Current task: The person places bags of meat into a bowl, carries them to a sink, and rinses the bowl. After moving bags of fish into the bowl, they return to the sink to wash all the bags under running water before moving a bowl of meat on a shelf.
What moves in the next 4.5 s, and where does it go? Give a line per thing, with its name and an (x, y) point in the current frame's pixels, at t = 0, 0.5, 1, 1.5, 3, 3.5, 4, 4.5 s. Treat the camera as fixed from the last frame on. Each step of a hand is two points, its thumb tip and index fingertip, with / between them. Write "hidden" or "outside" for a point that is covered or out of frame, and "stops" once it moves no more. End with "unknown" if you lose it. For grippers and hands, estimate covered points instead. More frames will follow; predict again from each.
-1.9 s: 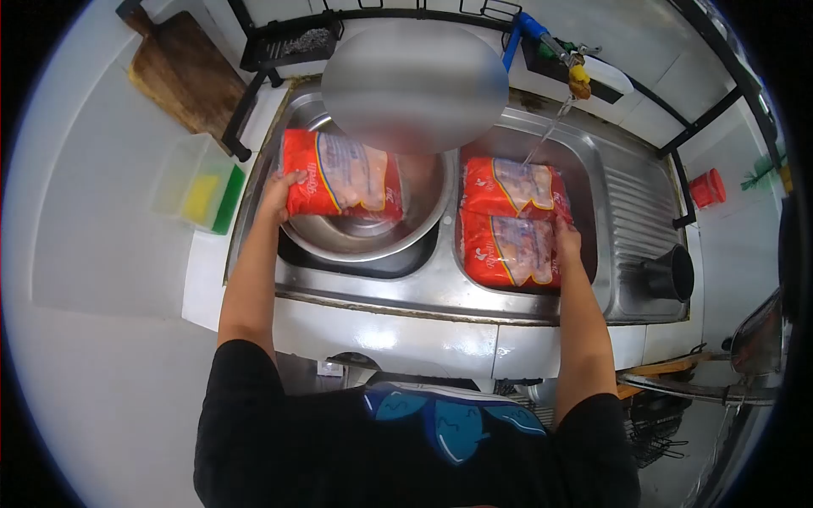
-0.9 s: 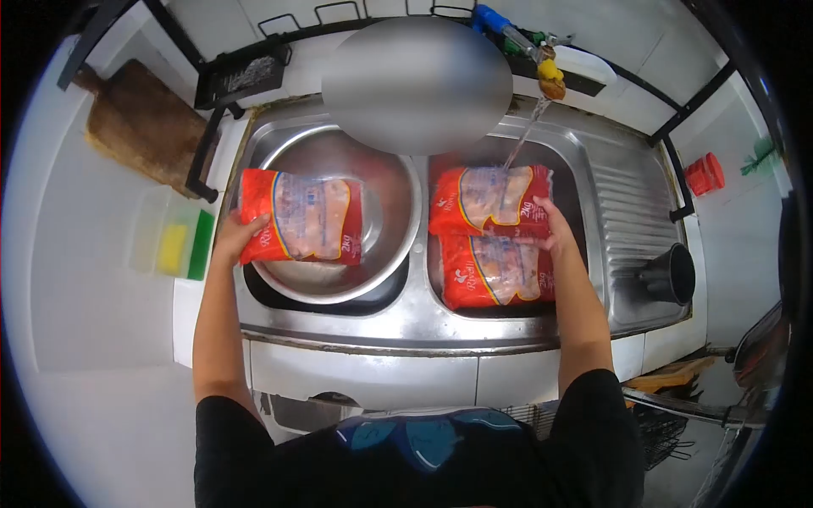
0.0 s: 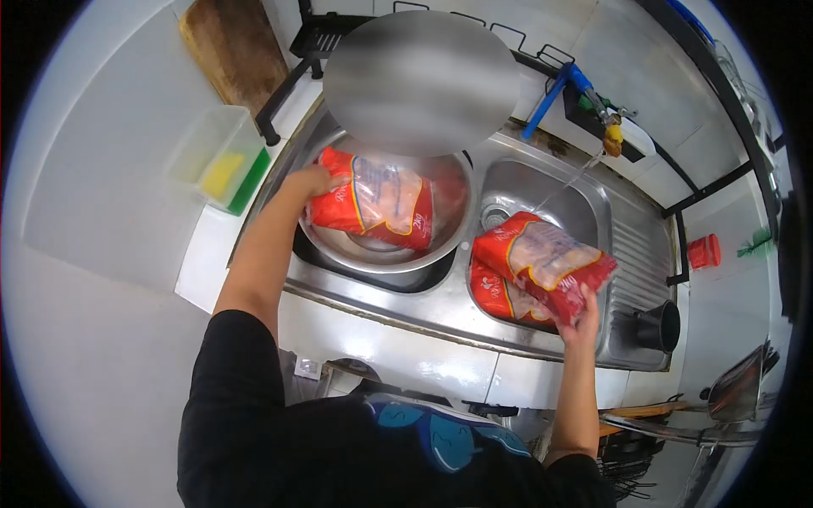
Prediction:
red bag of frozen chicken: (373, 198) (371, 199) (375, 203) (385, 214) (378, 212) (390, 197) stops
red bag of frozen chicken: (544, 263) (497, 225) (385, 156) (393, 169) (393, 169) (393, 169) (393, 169) (409, 142)
red bag of frozen chicken: (506, 295) (506, 295) (506, 295) (516, 279) (478, 282) (411, 297) (398, 244) (400, 247)
left hand: (354, 179)/(324, 187) (352, 199)/(327, 187) (332, 229)/(353, 189) (339, 216)/(349, 183) (350, 233)/(367, 193) (341, 207)/(363, 174) (374, 218)/(388, 172) (423, 127)/(412, 104)
right hand: (585, 285)/(575, 274) (582, 254)/(561, 243) (446, 155)/(429, 157) (539, 237)/(545, 238) (551, 294)/(536, 283) (488, 295)/(471, 286) (427, 238)/(440, 234) (430, 246)/(403, 263)

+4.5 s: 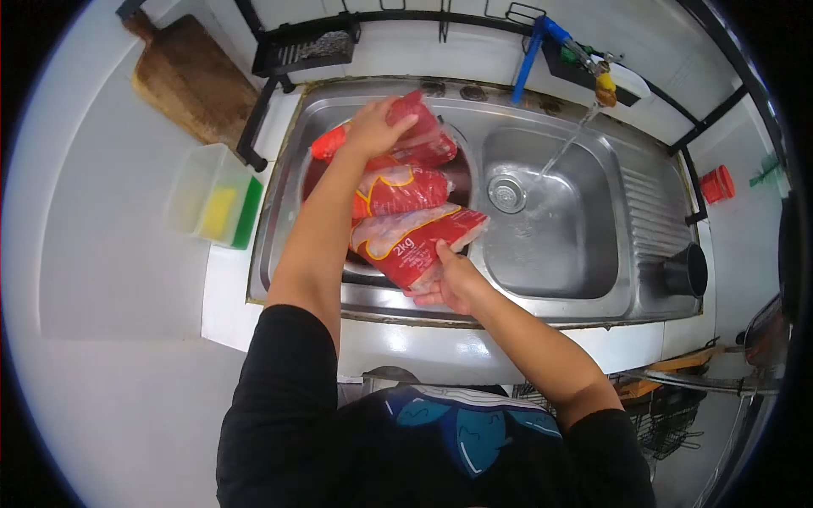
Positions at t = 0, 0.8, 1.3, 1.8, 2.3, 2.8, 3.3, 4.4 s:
red bag of frozen chicken: (391, 192) (391, 192) (391, 192) (391, 191) (515, 185) (550, 202) (543, 208) (551, 215)
red bag of frozen chicken: (396, 135) (378, 152) (378, 152) (390, 139) (540, 133) (589, 166) (588, 177) (634, 195)
red bag of frozen chicken: (412, 244) (420, 231) (420, 231) (424, 240) (532, 248) (561, 258) (560, 263) (565, 270)
large steel basin: (391, 193) (388, 193) (386, 193) (393, 189) (514, 187) (553, 207) (549, 212) (548, 212)
left hand: (406, 117)/(389, 95) (318, 222)/(298, 213) (320, 231)/(315, 229) (301, 214)/(304, 219) (422, 165)/(415, 167) (490, 181)/(472, 181) (487, 186)/(472, 194) (556, 224)/(560, 166)
right hand: (441, 238)/(417, 260) (507, 216)/(499, 225) (455, 146)/(460, 141) (476, 150)/(484, 143) (595, 186)/(602, 183) (618, 219)/(624, 217) (611, 222)/(618, 222) (592, 175)/(585, 178)

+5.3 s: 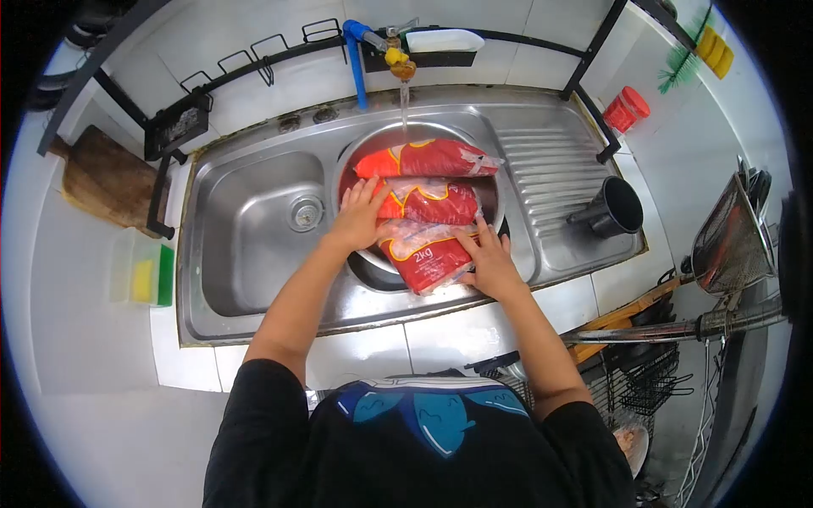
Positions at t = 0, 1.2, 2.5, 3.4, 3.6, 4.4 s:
red bag of frozen chicken: (426, 160) (426, 160) (444, 153) stops
red bag of frozen chicken: (429, 253) (419, 252) (419, 252) (413, 243) (422, 244) (436, 240)
left hand: (395, 227)/(388, 184) (404, 104)/(400, 98) (409, 97)/(417, 104) (407, 105)/(412, 105) (391, 108)/(395, 108) (455, 47)/(454, 28)
right hand: (462, 278)/(458, 229) (407, 97)/(399, 96) (490, 161)/(483, 162) (457, 256)/(456, 245) (472, 270)/(472, 255) (531, 302)/(524, 293)

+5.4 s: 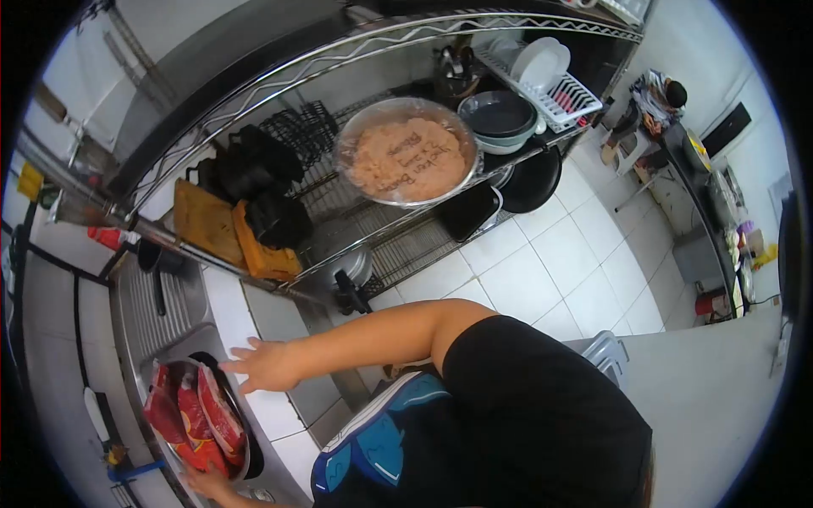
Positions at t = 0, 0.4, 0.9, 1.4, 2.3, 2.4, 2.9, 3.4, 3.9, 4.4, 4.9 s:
left hand: (202, 464)/(181, 459) (288, 329)/(271, 316) (386, 172)/(367, 149) (413, 181)/(416, 160) (380, 152)/(369, 147) (347, 153)/(333, 150) (339, 162)/(333, 165) (327, 181)/(321, 177) (396, 214)/(398, 209) (351, 188)/(357, 192) (330, 169)/(339, 171)
right hand: (267, 385)/(249, 392) (480, 284)/(464, 282) (576, 267)/(570, 254) (583, 272)/(581, 258) (581, 353)/(578, 360) (584, 342)/(582, 346) (585, 322)/(584, 323) (584, 315)/(582, 316) (572, 288)/(570, 290) (509, 160)/(507, 169) (480, 128)/(479, 138)

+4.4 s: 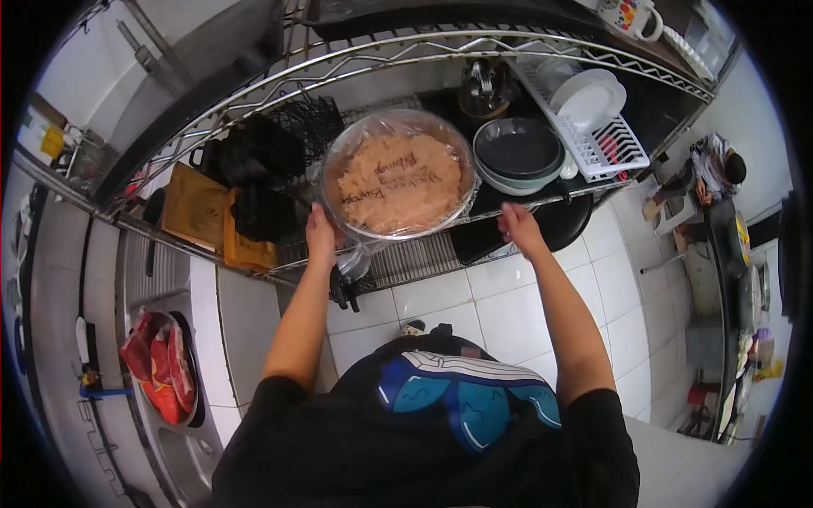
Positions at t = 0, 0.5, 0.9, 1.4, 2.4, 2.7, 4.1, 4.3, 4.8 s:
left hand: (320, 206)/(331, 209) (311, 178)/(324, 180) (319, 189)/(328, 181) (337, 207)/(349, 205) (335, 134)/(345, 138) (329, 135)/(341, 140) (358, 254)/(361, 255) (369, 245)/(371, 249) (356, 255)/(351, 246)
right hand: (505, 210)/(502, 218) (481, 165)/(481, 175) (477, 172)/(471, 175) (476, 183)/(464, 186) (480, 153)/(473, 155) (480, 153)/(472, 156) (476, 207)/(476, 211) (461, 202)/(464, 202) (469, 235)/(468, 229)

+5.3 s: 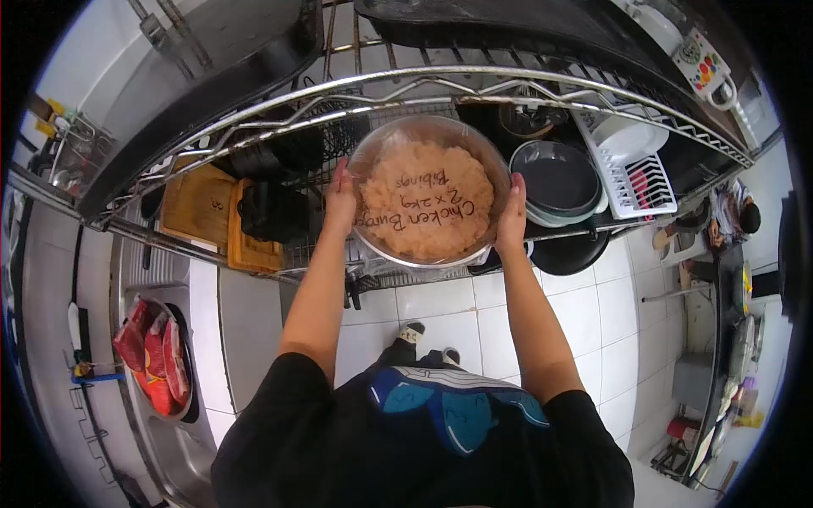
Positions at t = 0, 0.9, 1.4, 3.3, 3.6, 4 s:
plastic-wrapped steel bowl of minced meat: (428, 192) (427, 188) (426, 185) (432, 176) stops
left hand: (339, 178)/(336, 163) (334, 219)/(338, 214) (387, 259)/(391, 254) (115, 360)/(116, 356) (106, 354)/(108, 348) (103, 362)/(106, 350)
right hand: (522, 189)/(517, 174) (528, 206)/(509, 196) (481, 254)/(472, 252) (483, 350)/(483, 350) (460, 359)/(459, 359) (493, 353)/(493, 356)

